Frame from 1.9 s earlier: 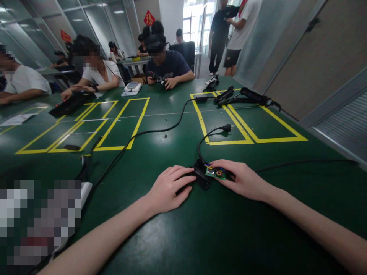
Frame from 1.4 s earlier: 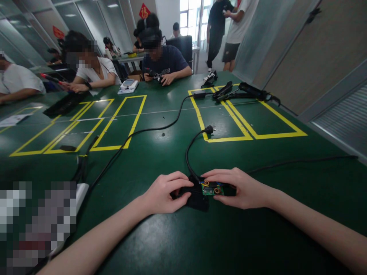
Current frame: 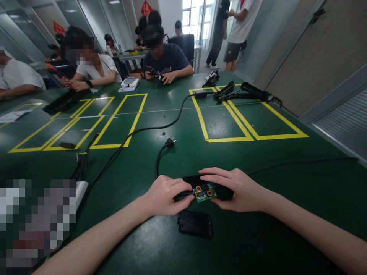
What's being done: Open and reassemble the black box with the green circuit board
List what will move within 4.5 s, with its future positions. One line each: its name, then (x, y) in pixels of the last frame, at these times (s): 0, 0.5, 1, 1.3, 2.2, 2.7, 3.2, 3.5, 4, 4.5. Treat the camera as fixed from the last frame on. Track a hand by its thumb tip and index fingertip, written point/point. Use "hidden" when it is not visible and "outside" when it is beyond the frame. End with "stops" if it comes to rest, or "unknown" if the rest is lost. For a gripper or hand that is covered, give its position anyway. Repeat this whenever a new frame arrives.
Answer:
black box base shell: (196, 225) (196, 225) (196, 225) (196, 225) (195, 225) (198, 224) (200, 210) stops
black box lid shell: (196, 183) (195, 182) (195, 182) (195, 182) (193, 181) (193, 180) (192, 176) stops
left hand: (192, 195)/(191, 194) (191, 195)/(189, 195) (189, 198)/(189, 198) (189, 200)/(188, 201) (187, 198)/(186, 201) (186, 196)/(184, 198) (186, 191)/(185, 193) stops
right hand: (215, 196)/(200, 180) (213, 196)/(206, 186) (213, 199)/(207, 191) (212, 203)/(208, 194) (208, 215)/(204, 190) (208, 216)/(199, 192) (209, 203)/(202, 185) (207, 199)/(202, 188) (208, 196)/(203, 190) (208, 195)/(202, 190)

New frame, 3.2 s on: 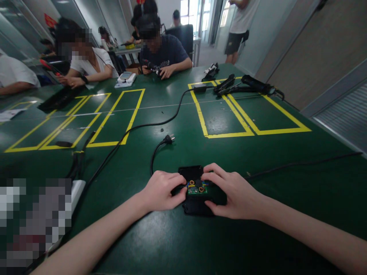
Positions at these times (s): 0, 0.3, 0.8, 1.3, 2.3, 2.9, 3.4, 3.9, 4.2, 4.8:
green circuit board with power cord: (197, 187) (197, 187) (196, 187) (196, 188) (198, 199) (197, 204) (197, 193) (197, 191) stops
black box base shell: (199, 207) (199, 208) (199, 208) (199, 208) (199, 208) (198, 207) (198, 197) (198, 194) stops
left hand: (184, 188)/(184, 190) (184, 188)/(184, 189) (183, 188)/(184, 190) (184, 188)/(183, 190) (177, 201)/(181, 200) (177, 204)/(175, 206) (179, 194)/(179, 197) (180, 193)/(180, 196) (180, 191)/(180, 193) (180, 191)/(183, 192)
right hand: (208, 200)/(201, 182) (206, 196)/(200, 184) (207, 193)/(202, 187) (207, 192)/(201, 187) (217, 195)/(215, 196) (215, 199)/(215, 201) (214, 191)/(214, 194) (214, 189)/(212, 193) (214, 186)/(215, 192) (214, 185)/(215, 192)

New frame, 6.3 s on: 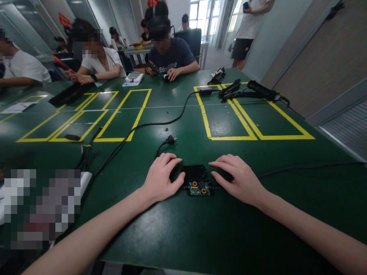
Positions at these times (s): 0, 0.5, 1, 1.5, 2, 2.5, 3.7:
black box lid shell: (194, 173) (200, 174) (201, 179) (201, 188) (203, 182) (203, 185) (203, 185)
left hand: (181, 172)/(183, 164) (187, 177)/(190, 172) (183, 182)/(190, 179) (192, 202)/(193, 187) (197, 194)/(195, 181) (199, 195)/(194, 181) (204, 197)/(187, 189)
right hand: (213, 171)/(209, 170) (211, 177)/(206, 175) (213, 184)/(206, 179) (214, 200)/(210, 187) (212, 192)/(206, 182) (209, 191)/(206, 185) (209, 193)/(202, 183)

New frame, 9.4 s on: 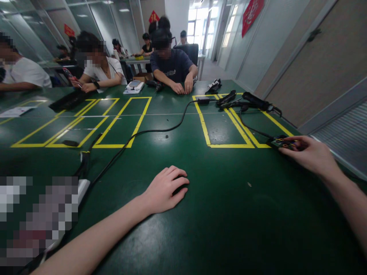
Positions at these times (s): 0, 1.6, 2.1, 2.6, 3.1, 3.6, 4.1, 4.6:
green circuit board with power cord: hidden (262, 146) (226, 167) (213, 198) (215, 204) (210, 194) (206, 186) (207, 187)
black box base shell: hidden (255, 150) (221, 173) (216, 209) (218, 212) (218, 211) (217, 208) (213, 206)
black box lid shell: hidden hidden (218, 159) (208, 184) (205, 189) (203, 180) (206, 173) (201, 173)
left hand: (186, 188)/(189, 186) (186, 187)/(189, 186) (186, 187)/(189, 186) (189, 194)/(191, 183) (194, 200)/(190, 199) (192, 194)/(189, 193) (189, 186)/(185, 186) (189, 187)/(185, 187)

